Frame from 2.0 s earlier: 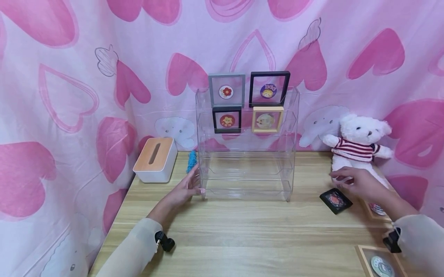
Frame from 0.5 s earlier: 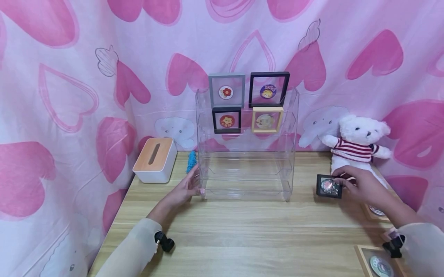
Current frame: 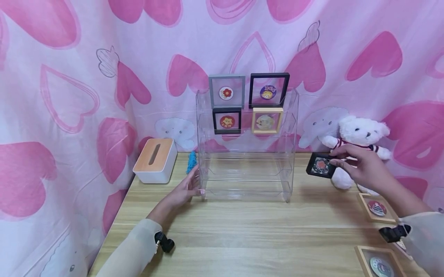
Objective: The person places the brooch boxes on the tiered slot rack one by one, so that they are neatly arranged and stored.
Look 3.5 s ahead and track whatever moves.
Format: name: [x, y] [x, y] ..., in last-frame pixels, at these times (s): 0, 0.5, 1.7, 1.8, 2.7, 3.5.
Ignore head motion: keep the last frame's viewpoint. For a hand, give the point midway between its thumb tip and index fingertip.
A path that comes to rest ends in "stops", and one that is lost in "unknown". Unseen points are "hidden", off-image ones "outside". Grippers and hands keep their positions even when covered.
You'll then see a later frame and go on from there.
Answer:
small black brooch box with floral badge: [321, 165] [292, 147] [231, 148] stops
right hand: [336, 162] [305, 144] [235, 143] [233, 144] [258, 142] [342, 167]

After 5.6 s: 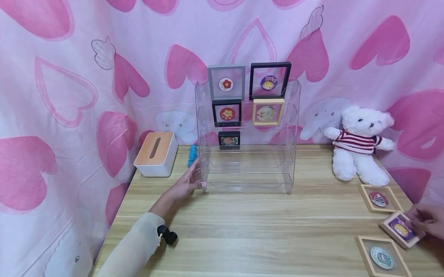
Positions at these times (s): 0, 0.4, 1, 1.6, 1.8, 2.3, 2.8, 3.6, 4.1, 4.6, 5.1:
small pale pink brooch box with purple badge: [402, 229] [392, 211] [358, 175] [309, 145] [292, 139] [266, 136] [262, 139] stops
right hand: [412, 224] [401, 205] [371, 169] [319, 141] [301, 135] [272, 131] [267, 134] [274, 133] [312, 144] [350, 163] [374, 178]

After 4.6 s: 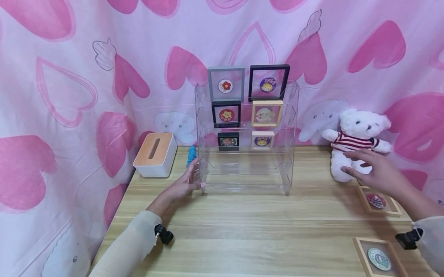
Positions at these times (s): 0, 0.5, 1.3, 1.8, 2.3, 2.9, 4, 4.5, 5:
wooden brooch box with red badge: [377, 201] [377, 201] [376, 201] [375, 204] [371, 203] [349, 181] [275, 152] [264, 157] [263, 162]
right hand: [348, 164] [371, 179] [385, 193] [385, 195] [385, 194] [368, 175] [293, 148] [277, 153] [276, 157]

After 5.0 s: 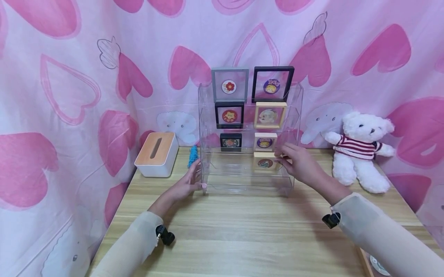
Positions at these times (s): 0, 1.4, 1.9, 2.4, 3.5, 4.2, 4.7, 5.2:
wooden brooch box with teal badge: [379, 265] [379, 265] [379, 265] [379, 265] [374, 250] [336, 202] [292, 169] hidden
right hand: [278, 159] [317, 165] [345, 194] [374, 236] [374, 237] [349, 196] [304, 165] unknown

